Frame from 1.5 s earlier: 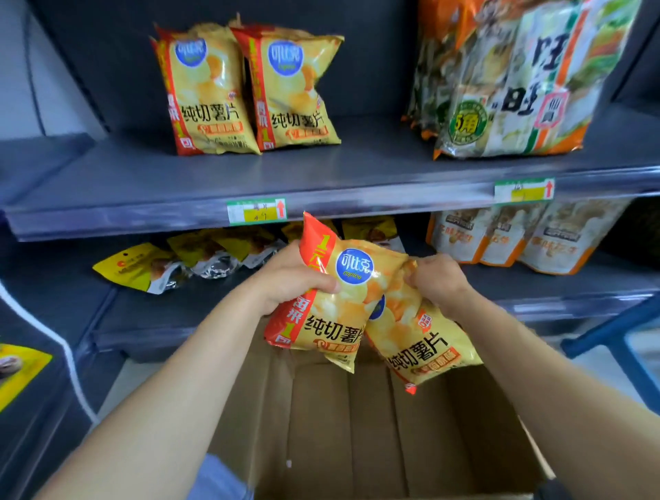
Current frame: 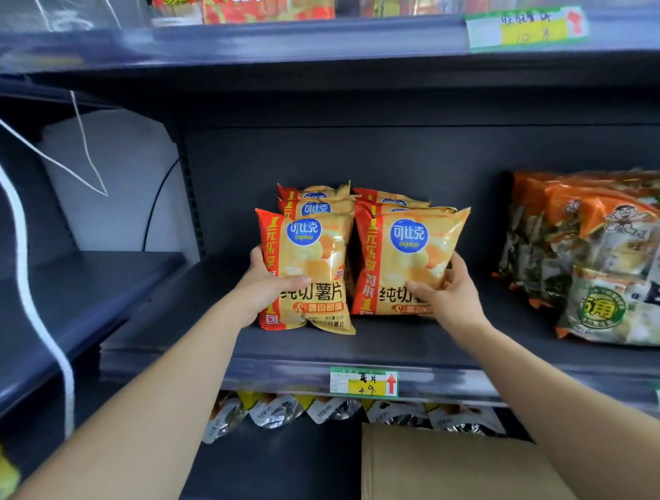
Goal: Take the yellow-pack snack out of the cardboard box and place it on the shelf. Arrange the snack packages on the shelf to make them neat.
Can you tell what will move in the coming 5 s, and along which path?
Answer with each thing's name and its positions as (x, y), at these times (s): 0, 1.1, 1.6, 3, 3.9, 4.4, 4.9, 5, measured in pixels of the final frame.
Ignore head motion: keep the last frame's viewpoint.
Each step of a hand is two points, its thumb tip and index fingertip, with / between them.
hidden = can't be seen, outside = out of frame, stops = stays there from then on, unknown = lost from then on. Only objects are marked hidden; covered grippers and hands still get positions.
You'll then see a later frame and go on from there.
yellow potato chip bag: (306, 270) (321, 266) (323, 265) (317, 265) (317, 265) (327, 262) (327, 232) (327, 232)
yellow potato chip bag: (405, 261) (421, 267) (415, 268) (428, 269) (428, 269) (429, 267) (425, 258) (425, 258)
orange and white rice cracker bag: (617, 266) (617, 266) (617, 266) (650, 266) outside stops
left hand: (312, 281)/(277, 248) (324, 296)/(286, 244) (329, 298)/(290, 251) (597, 310)/(600, 251) (410, 279)/(405, 253) (384, 281)/(376, 253) (479, 150)/(513, 152) (508, 27)/(551, 48)
right hand: (406, 284)/(431, 250) (461, 250)/(473, 226) (391, 294)/(456, 245) (629, 297)/outside (467, 310)/(479, 268) (449, 292)/(451, 263) (633, 176)/(547, 184) outside/(598, 77)

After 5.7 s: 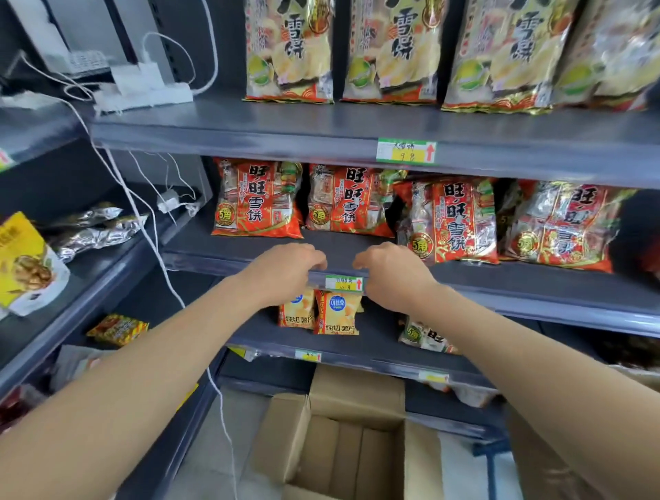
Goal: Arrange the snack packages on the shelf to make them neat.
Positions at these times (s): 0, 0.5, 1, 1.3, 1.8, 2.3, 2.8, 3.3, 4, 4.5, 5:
red snow cracker bag: (353, 199) (353, 199) (346, 201) (350, 204) (350, 204) (351, 207) (350, 206) (346, 205) (344, 207) (348, 212) (348, 212)
left hand: (298, 266)/(322, 264) (273, 242)/(285, 236) (252, 230)/(263, 223) (260, 228)/(265, 222) (256, 224)/(268, 221) (263, 220)/(275, 219) (270, 217)/(270, 208) (253, 205)/(259, 172) (284, 204)/(304, 180) (404, 244)/(426, 210) (410, 228)/(444, 204)
right hand: (376, 274)/(360, 264) (353, 240)/(341, 227) (321, 231)/(322, 220) (324, 228)/(326, 216) (326, 225)/(326, 216) (331, 211)/(337, 204) (318, 210)/(334, 191) (316, 204)/(355, 183) (344, 219)/(371, 197) (439, 257)/(477, 216) (441, 244)/(473, 211)

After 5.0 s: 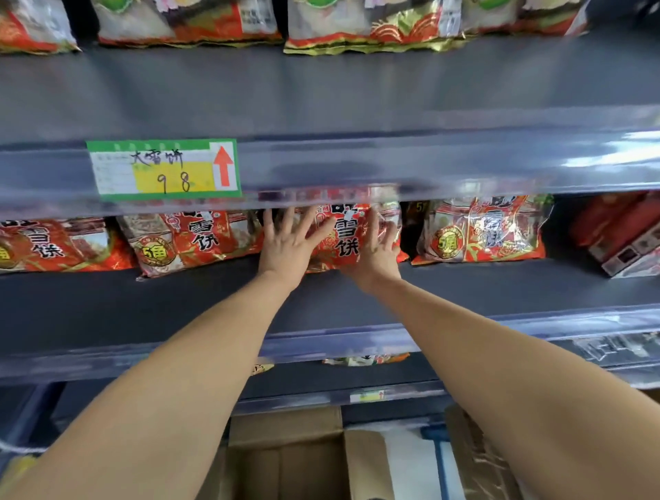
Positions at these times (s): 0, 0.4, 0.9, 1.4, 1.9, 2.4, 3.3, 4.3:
red snow cracker bag: (194, 239) (194, 239) (194, 239) (195, 240) (200, 230) (191, 233) (183, 219) (183, 219)
red snow cracker bag: (345, 232) (341, 232) (339, 232) (329, 230) (329, 227) (329, 224) (335, 216) (340, 210)
red snow cracker bag: (483, 229) (483, 229) (483, 229) (483, 229) (483, 229) (483, 229) (483, 229) (484, 204)
left hand: (293, 247)/(333, 207) (306, 258)/(328, 213) (309, 266)/(329, 237) (237, 256)/(234, 233) (187, 263)/(181, 237) (222, 271)/(224, 246) (328, 280)/(335, 257) (417, 277)/(412, 245)
right hand: (339, 264)/(375, 208) (350, 264)/(382, 201) (362, 254)/(368, 223) (331, 269)/(333, 235) (307, 275)/(318, 226) (304, 279)/(319, 227) (379, 278)/(389, 261) (448, 250)/(490, 218)

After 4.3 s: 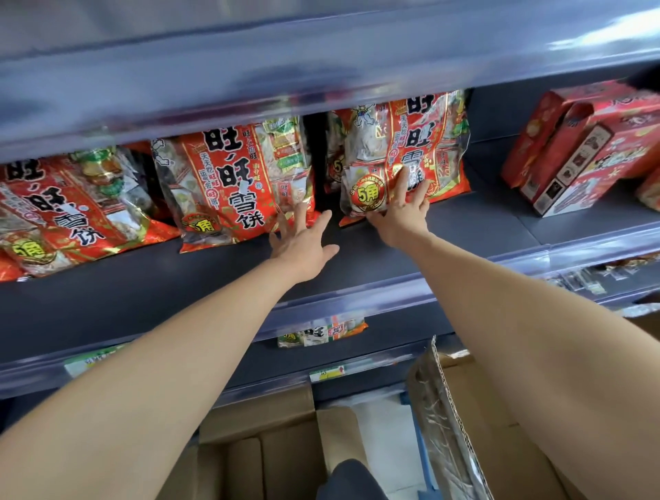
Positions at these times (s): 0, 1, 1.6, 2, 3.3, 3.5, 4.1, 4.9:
red snow cracker bag: (239, 180) (219, 211) stops
red snow cracker bag: (404, 155) (372, 167) stops
left hand: (334, 243)/(328, 209) (260, 299)/(259, 243) unknown
right hand: (368, 210)/(408, 168) (292, 250)/(315, 226) outside outside outside outside outside outside

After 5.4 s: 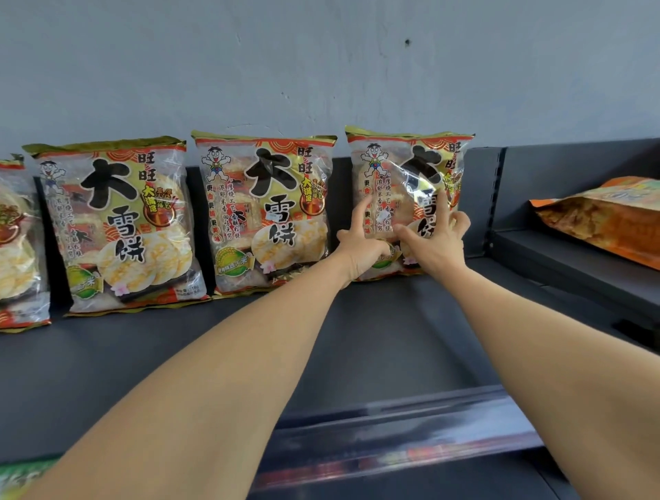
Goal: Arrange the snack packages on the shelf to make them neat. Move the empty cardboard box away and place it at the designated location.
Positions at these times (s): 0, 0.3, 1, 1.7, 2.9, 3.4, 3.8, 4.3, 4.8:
left hand: (386, 250)/(373, 194) (372, 259)/(361, 197) (161, 255)/(172, 227) outside (75, 320)/(87, 281) (67, 316)/(88, 295) outside/(81, 482) outside outside
right hand: (394, 225)/(440, 185) (393, 238)/(432, 198) (196, 243)/(198, 212) (60, 314)/(73, 269) (138, 311)/(137, 276) (130, 312)/(133, 303) (146, 484)/(147, 440) unknown

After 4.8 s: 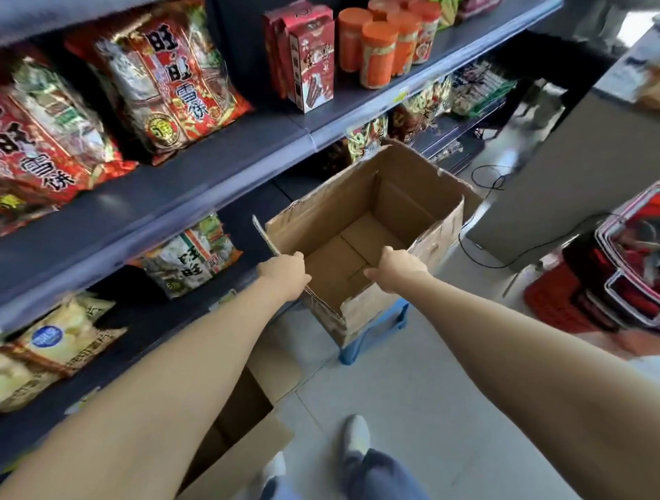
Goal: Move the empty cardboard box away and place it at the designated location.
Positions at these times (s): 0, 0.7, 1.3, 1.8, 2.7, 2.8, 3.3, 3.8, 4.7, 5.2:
worn taped cardboard box: (361, 242) (371, 247) (481, 301) (637, 407) outside outside outside outside outside outside
left hand: (307, 270)/(294, 267) (315, 261)/(305, 234) (434, 294)/(426, 274) (654, 388)/(638, 378) outside outside outside outside outside outside
right hand: (365, 267)/(388, 256) (402, 276)/(405, 268) (541, 372)/(535, 366) outside outside outside outside outside unknown

